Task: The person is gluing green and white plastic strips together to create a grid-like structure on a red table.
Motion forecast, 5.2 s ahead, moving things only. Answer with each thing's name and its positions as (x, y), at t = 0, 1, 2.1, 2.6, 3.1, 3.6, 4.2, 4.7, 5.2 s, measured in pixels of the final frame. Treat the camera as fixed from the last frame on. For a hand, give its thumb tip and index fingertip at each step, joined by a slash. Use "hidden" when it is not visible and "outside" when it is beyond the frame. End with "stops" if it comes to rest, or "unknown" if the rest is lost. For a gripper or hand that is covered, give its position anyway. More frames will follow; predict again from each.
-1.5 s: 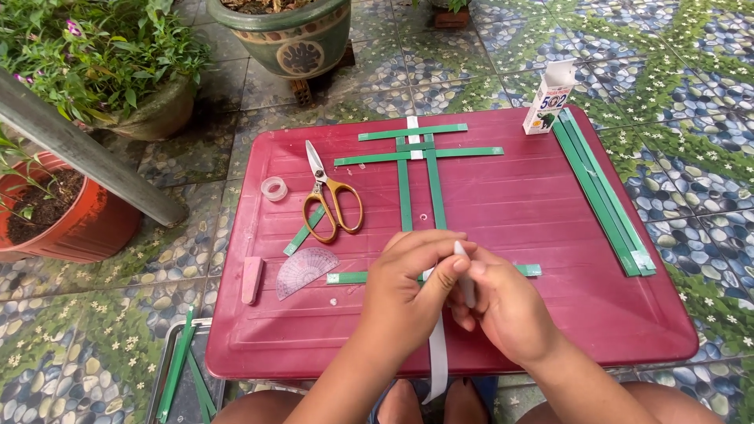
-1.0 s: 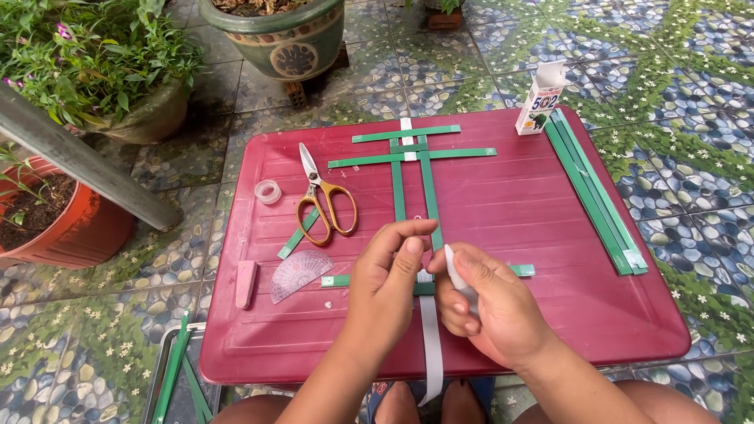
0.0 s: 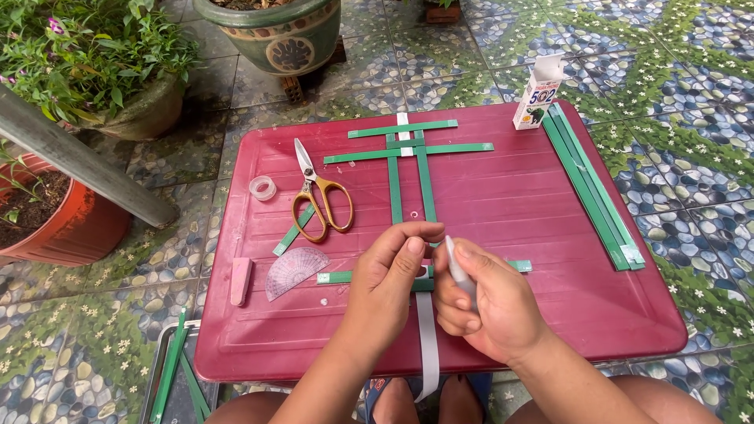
small white glue bottle: (459, 271) (469, 272) (622, 141) (438, 256) (402, 258) hidden hidden hidden hidden
white 502 glue box: (537, 95) (537, 95) (542, 128) (384, 252) (389, 257) (397, 256) (403, 254) (315, 195) (252, 134)
left hand: (418, 240)/(441, 230) (430, 243)/(442, 239) (537, 166)/(521, 137) (386, 266)/(390, 235) (384, 266)/(392, 236) (382, 268)/(397, 238) (392, 272)/(403, 244) (339, 223)/(331, 208) (272, 146)/(255, 152)
right hand: (456, 248)/(440, 270) (470, 254)/(439, 264) (623, 139)/(647, 109) (444, 262)/(474, 235) (410, 266)/(414, 248) (424, 253)/(423, 243) (417, 257)/(417, 255) (481, 221)/(472, 199) (498, 214)/(486, 197)

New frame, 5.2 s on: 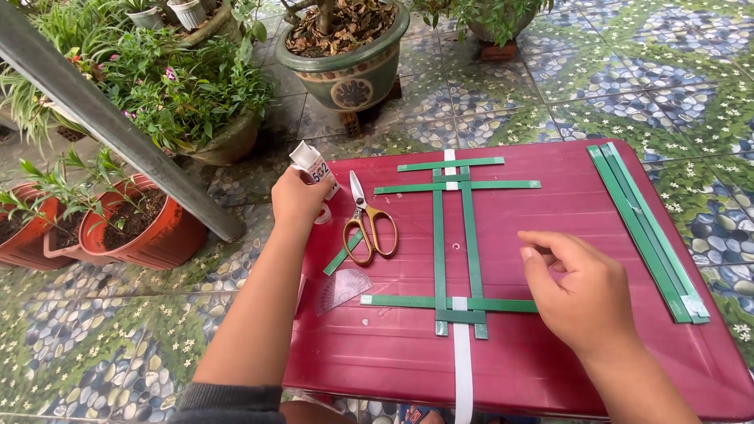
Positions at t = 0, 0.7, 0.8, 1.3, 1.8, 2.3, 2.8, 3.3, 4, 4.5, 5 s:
green and white strip grid: (456, 239) (456, 239) (456, 239) (456, 239) (456, 239) (456, 239) (469, 213) (507, 186) (503, 177) (358, 282) (367, 283)
left hand: (330, 180)/(315, 185) (337, 185)/(314, 186) (338, 185)/(315, 186) (408, 322)/(411, 294) (426, 317)/(428, 298) (432, 308)/(434, 293) (414, 331)/(422, 352) (438, 275)/(450, 270) (464, 305)/(459, 238) (418, 271)/(429, 225) (440, 279)/(447, 235)
right hand: (532, 254)/(522, 237) (535, 250)/(524, 234) (537, 249)/(526, 234) (525, 259)/(518, 246) (500, 291)/(499, 278) (504, 317)/(504, 304) (529, 271)/(520, 265) (603, 232)/(598, 210) (637, 240)/(627, 225) (469, 306)/(458, 306) (586, 242)/(533, 234)

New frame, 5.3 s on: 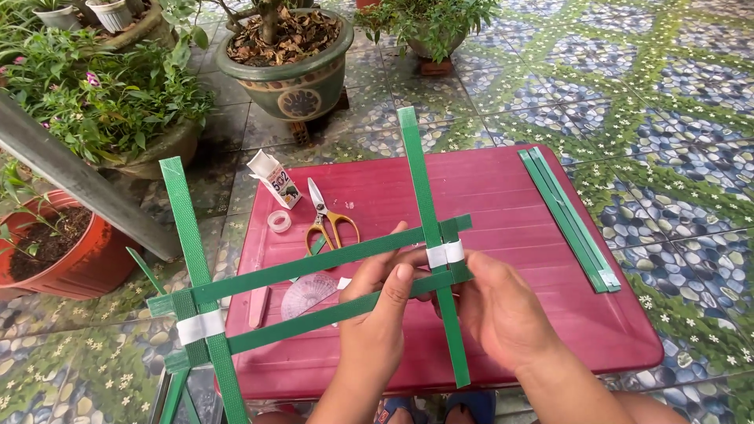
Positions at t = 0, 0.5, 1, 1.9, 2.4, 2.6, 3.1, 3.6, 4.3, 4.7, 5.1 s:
green and white strip grid: (324, 290) (329, 298) (329, 294) (313, 318) (345, 338) (356, 339) (338, 332) (312, 306) (347, 285) (317, 285) (323, 281)
left hand: (406, 268)/(421, 245) (412, 272)/(427, 267) (411, 272)/(427, 267) (416, 289)/(420, 260) (430, 312)/(437, 273) (439, 316)/(444, 279) (433, 305)/(436, 264) (413, 276)/(422, 269) (414, 268)/(409, 246) (390, 259)/(389, 243) (392, 258)/(397, 250)
right hand: (468, 256)/(425, 252) (436, 262)/(438, 265) (461, 260)/(446, 262) (468, 282)/(464, 279) (481, 292)/(471, 271) (489, 294)/(477, 291) (480, 286)/(474, 267) (505, 250)/(501, 245) (509, 246)/(504, 247) (517, 246)/(503, 256) (518, 233)/(524, 277)

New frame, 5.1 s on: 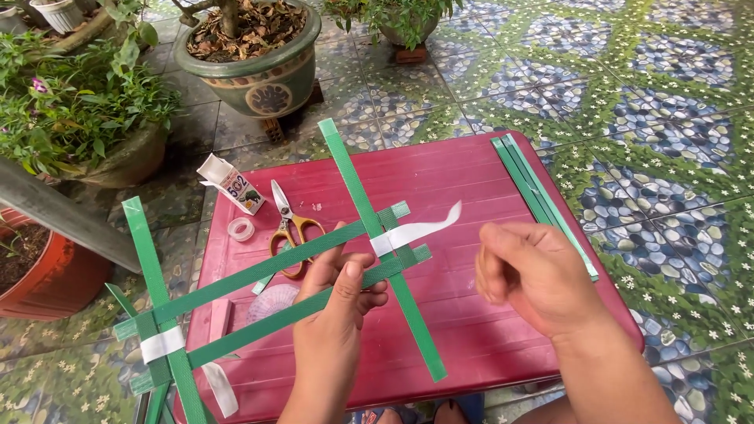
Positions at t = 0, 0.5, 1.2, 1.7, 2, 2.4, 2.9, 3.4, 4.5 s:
green and white strip grid: (280, 293) (312, 290) (330, 288) (381, 274) (383, 284) (394, 293) (388, 302) (388, 306) (397, 306)
left hand: (352, 264)/(361, 254) (377, 269)/(380, 249) (393, 274)/(390, 247) (283, 320)/(299, 295) (246, 379)/(242, 314) (183, 344)/(208, 307) (186, 339)/(201, 314) (242, 285)/(255, 261) (374, 278)/(376, 271)
right hand: (485, 229)/(494, 276) (440, 235)/(403, 251) (450, 240)/(433, 237) (481, 240)/(471, 243) (477, 247)/(472, 247) (481, 259)/(485, 236) (531, 228)/(520, 225) (477, 238)/(479, 222) (438, 247)/(434, 240)

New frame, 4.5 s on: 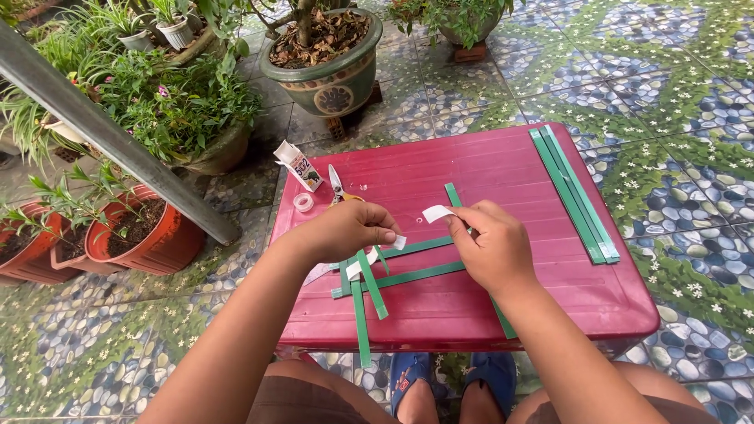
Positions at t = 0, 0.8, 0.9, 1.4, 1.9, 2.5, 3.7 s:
green and white strip grid: (412, 261) (414, 264) (415, 264) (416, 265) (427, 268) (435, 262) (435, 264)
left hand: (394, 237)/(398, 233) (414, 223)/(418, 217) (416, 220)/(420, 216) (422, 219)/(424, 210) (430, 219)/(430, 209) (435, 224)/(434, 211) (430, 215)/(438, 200)

